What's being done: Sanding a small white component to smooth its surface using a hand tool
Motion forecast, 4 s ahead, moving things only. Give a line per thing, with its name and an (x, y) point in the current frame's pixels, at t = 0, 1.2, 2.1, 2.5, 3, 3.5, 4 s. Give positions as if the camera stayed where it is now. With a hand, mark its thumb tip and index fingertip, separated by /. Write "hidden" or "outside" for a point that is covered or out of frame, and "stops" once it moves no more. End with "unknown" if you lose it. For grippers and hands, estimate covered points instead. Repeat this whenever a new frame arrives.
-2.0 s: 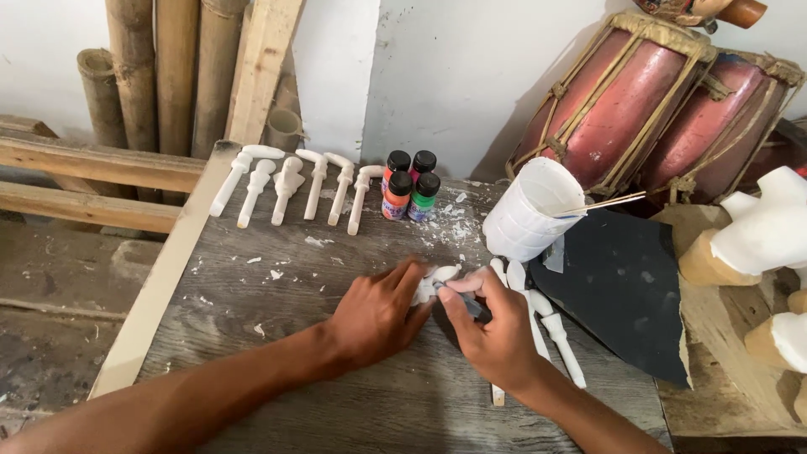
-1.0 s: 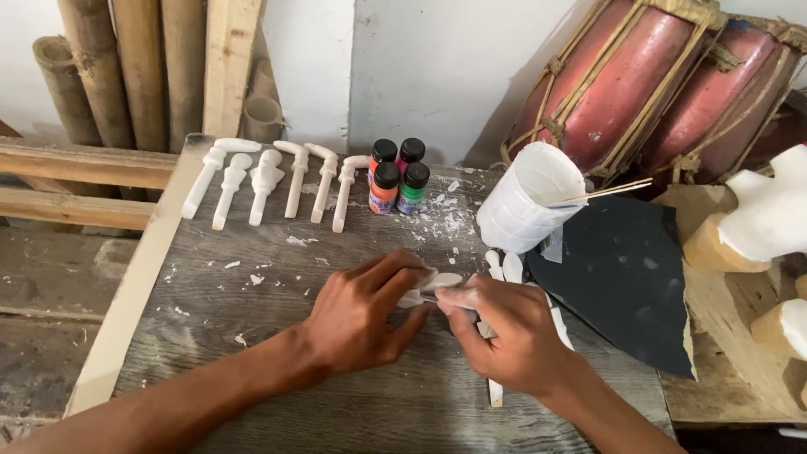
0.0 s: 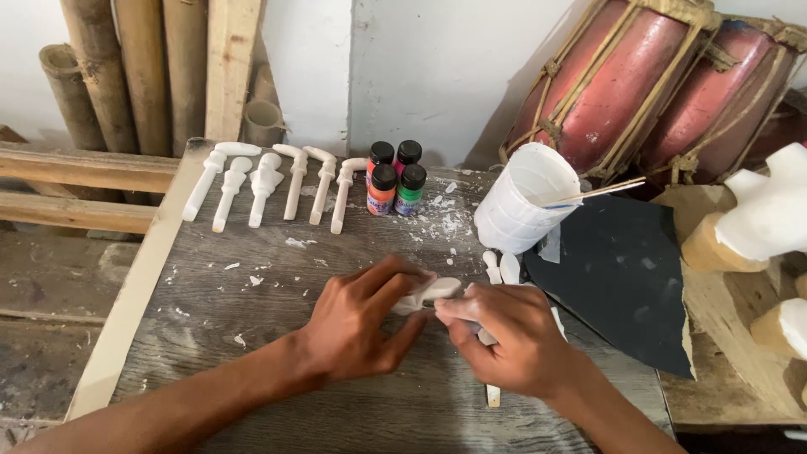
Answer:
white carved figurine limb: (432, 291) (436, 291) (439, 303) (438, 298) (425, 293) (442, 315) (429, 300)
small folded gray sandpaper: (434, 304) (435, 310) (425, 320) (440, 312) (522, 319) (564, 286) (467, 306)
left hand: (425, 308)/(427, 283) (424, 309)/(426, 282) (423, 325)/(431, 292) (430, 320)/(429, 288) (422, 310)/(418, 278) (439, 334)/(434, 303) (428, 317)/(428, 289)
right hand: (447, 315)/(444, 308) (449, 319)/(444, 312) (440, 334)/(435, 327) (452, 326)/(454, 314) (501, 299)/(501, 282) (531, 256)/(549, 257) (450, 307)/(462, 300)

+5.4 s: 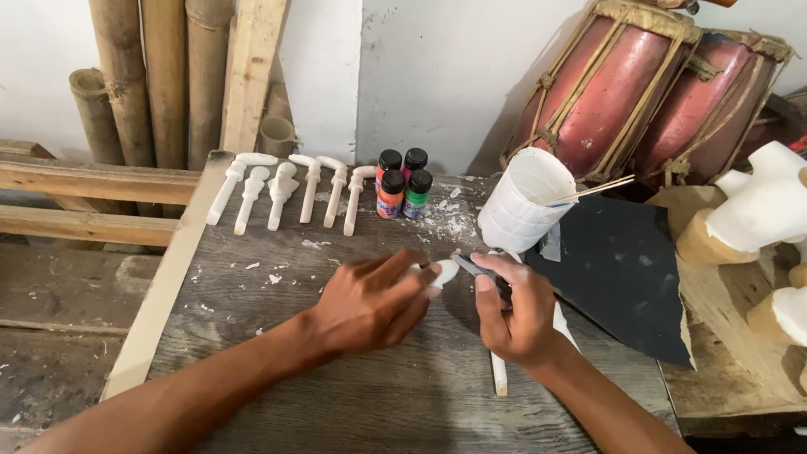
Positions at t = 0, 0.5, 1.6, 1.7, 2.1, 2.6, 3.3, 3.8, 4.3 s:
white carved figurine limb: (441, 272) (435, 265) (426, 282) (425, 278) (426, 278) stops
small folded gray sandpaper: (473, 267) (448, 278) (444, 291) (430, 307) (436, 293) (434, 297) (432, 298) (427, 302) (439, 289)
left hand: (424, 290)/(439, 279) (426, 277)/(434, 259) (429, 288)/(427, 273) stops
right hand: (487, 277)/(476, 266) (453, 274)/(453, 277) (449, 281)/(445, 288) (440, 300)/(434, 303) (454, 283)/(445, 283) (445, 296)/(442, 301) (445, 295)/(448, 306) (436, 298)/(435, 303) (454, 288)/(450, 291)

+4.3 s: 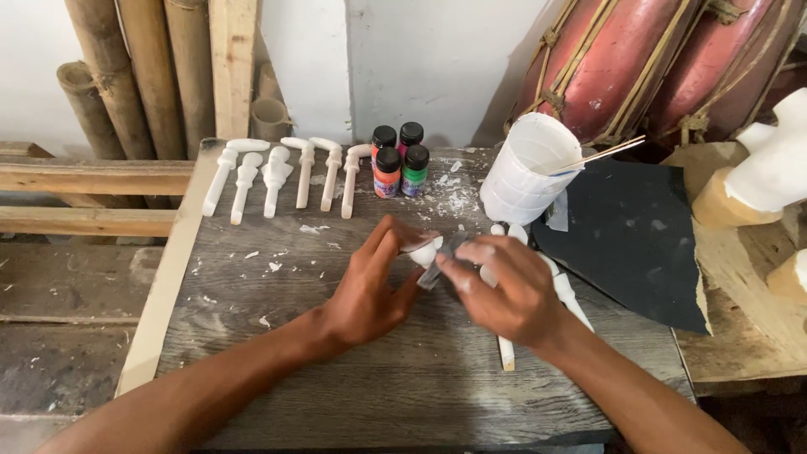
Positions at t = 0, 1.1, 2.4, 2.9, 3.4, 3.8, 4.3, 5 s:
small folded gray sandpaper: (436, 269) (442, 262) (438, 287) (454, 269) (458, 272) (456, 278) (458, 280) (455, 273)
left hand: (428, 268)/(424, 247) (425, 266)/(428, 244) (432, 270)/(439, 247) stops
right hand: (452, 266)/(449, 270) (454, 260)/(455, 265) (452, 271)/(441, 277) (464, 253)/(446, 258) (465, 255)/(451, 260) (461, 257)/(446, 262) (469, 257)/(451, 266) (461, 254)/(446, 259)

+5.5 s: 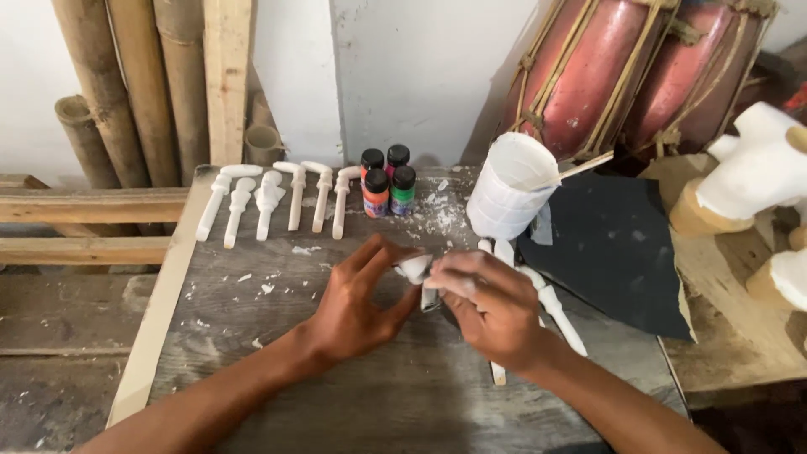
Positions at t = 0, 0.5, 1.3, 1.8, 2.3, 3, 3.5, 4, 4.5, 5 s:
white carved figurine limb: (414, 267) (405, 256) (403, 250) (407, 251) (413, 278) (413, 265) (405, 266) (403, 267) (404, 274) (412, 272)
small folded gray sandpaper: (431, 296) (464, 254) (445, 265) (448, 260) (442, 263) (454, 252) (461, 253) (445, 262) (443, 270) (445, 273)
left hand: (419, 281)/(422, 255) (401, 269)/(413, 222) (404, 262)/(416, 223) (404, 255)/(416, 224) (404, 255)/(425, 232) (409, 270)/(428, 262) (406, 269)/(417, 276) (411, 278)/(419, 274) (410, 280)/(409, 282) (413, 288)/(419, 279)
right hand: (438, 275)/(425, 283) (467, 259)/(459, 249) (453, 264)/(441, 257) (461, 261)/(447, 252) (442, 263)/(441, 255) (452, 252)/(446, 244) (449, 256)/(464, 244) (429, 261)/(429, 255) (425, 268)/(424, 264) (429, 274)/(430, 272)

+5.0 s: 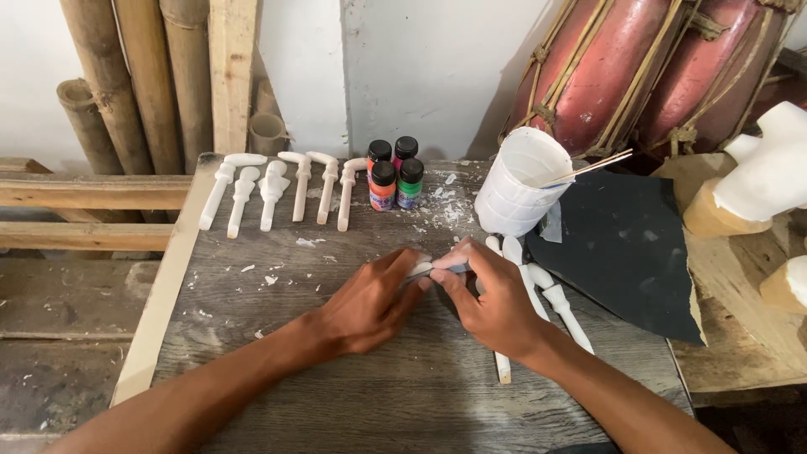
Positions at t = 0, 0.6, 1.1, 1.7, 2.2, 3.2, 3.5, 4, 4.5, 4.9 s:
small folded gray sandpaper: (454, 269) (455, 272) (455, 270) (444, 278) (446, 273) (441, 275) stops
right hand: (438, 270)/(439, 267) (439, 269)/(439, 268) (440, 267)/(441, 264) (436, 277)/(428, 274) (438, 278)/(435, 277) stops

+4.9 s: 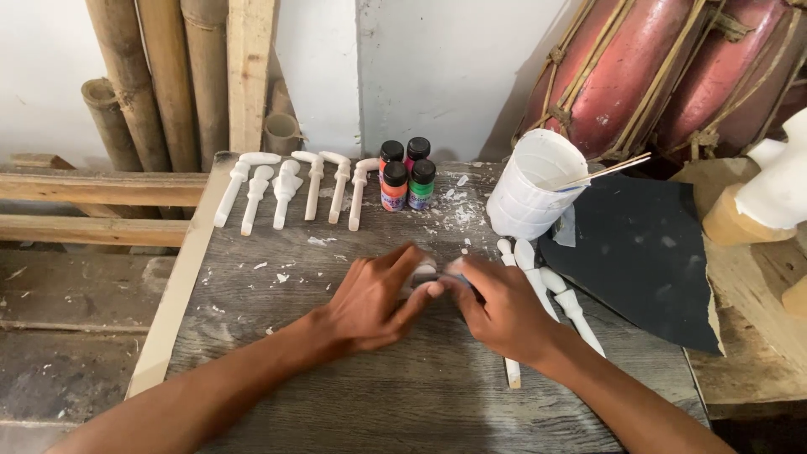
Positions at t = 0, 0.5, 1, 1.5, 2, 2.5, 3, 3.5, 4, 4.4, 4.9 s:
white carved figurine limb: (425, 266) (427, 269) (413, 265) (419, 260) stops
small folded gray sandpaper: (448, 279) (455, 273) (439, 266) (460, 267) (459, 259) (449, 257) (451, 265) (461, 258) (456, 255) (460, 260) (458, 262)
left hand: (434, 286)/(432, 271) (430, 277)/(425, 273) (427, 276)/(423, 258) (432, 276)/(438, 247) (424, 274)/(430, 254) stops
right hand: (448, 277)/(444, 282) (451, 279)/(450, 281) (449, 265)/(445, 269) (441, 260)/(454, 269) (427, 248)/(456, 266) (426, 246)/(453, 271) (423, 259)/(453, 277) (431, 248)/(460, 265) (430, 244)/(456, 256) (430, 247)/(457, 259) (430, 251)/(458, 267)

